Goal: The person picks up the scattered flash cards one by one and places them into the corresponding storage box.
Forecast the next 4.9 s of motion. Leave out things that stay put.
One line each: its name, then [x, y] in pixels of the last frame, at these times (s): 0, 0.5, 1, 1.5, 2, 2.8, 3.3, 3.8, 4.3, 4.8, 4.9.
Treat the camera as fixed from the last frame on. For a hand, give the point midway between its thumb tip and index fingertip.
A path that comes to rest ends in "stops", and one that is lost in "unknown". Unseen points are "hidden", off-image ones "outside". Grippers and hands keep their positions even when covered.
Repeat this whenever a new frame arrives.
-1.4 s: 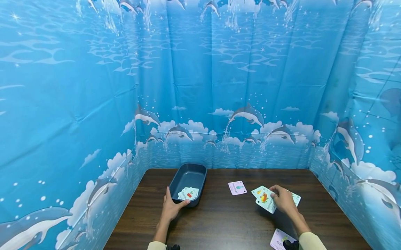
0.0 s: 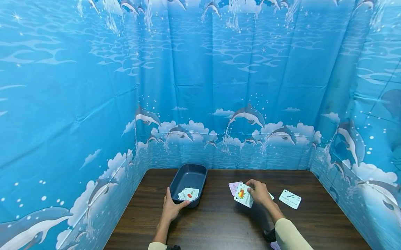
light green flash card with orange picture: [244, 196] [237, 195] [232, 193] [227, 192] [221, 191] [219, 193] [217, 193] [210, 193] [206, 191] [201, 191] [201, 190]
right hand: [242, 187] [236, 185] [231, 185] [225, 184] [219, 184] [218, 184] [215, 184] [209, 185] [205, 184] [202, 183] [201, 183]

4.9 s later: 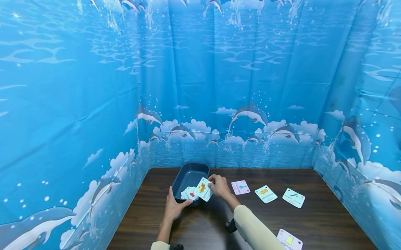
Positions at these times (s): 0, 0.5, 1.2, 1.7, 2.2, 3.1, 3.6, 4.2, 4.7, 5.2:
light green flash card with orange picture: [204, 190] [201, 189] [198, 189] [195, 188] [191, 188] [194, 192] stops
right hand: [203, 182] [201, 182] [198, 182] [195, 181] [191, 181] [191, 182] [200, 180] [212, 179] [221, 182] [229, 184]

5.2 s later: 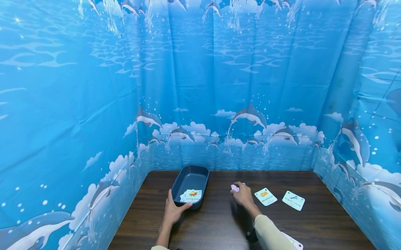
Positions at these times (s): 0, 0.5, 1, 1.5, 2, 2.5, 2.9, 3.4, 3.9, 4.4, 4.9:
right hand: [228, 187] [233, 188] [236, 189] [238, 189] [240, 189] [241, 187] [240, 188] [239, 188] [240, 195] [239, 193] [237, 191]

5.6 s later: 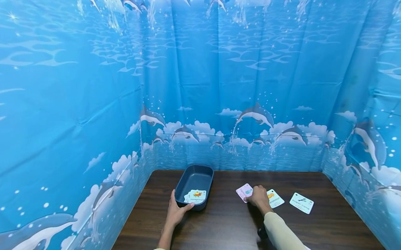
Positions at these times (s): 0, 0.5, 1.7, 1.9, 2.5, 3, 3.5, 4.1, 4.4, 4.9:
pink flash card with green picture: [245, 192] [247, 192] [245, 192] [243, 191] [236, 186] [230, 184] [224, 182] [215, 182] [210, 183] [204, 185]
right hand: [245, 197] [248, 191] [246, 189] [244, 187] [237, 183] [230, 180] [224, 179] [215, 178] [210, 178] [204, 180]

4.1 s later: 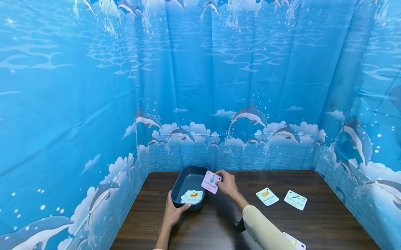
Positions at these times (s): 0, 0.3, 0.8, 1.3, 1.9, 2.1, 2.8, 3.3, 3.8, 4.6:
pink flash card with green picture: [211, 182] [207, 182] [201, 185] [197, 187] [194, 190] [194, 191] [193, 192] [193, 193] [193, 196] [194, 197]
right hand: [211, 177] [207, 178] [201, 180] [196, 181] [194, 184] [192, 185] [192, 187] [191, 188] [191, 190] [196, 192]

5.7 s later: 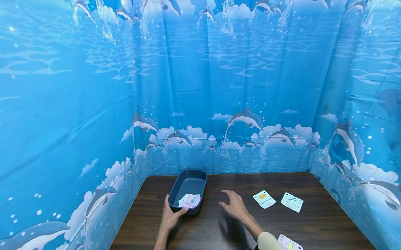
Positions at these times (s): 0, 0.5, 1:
right hand: [216, 197] [232, 200] [249, 206]

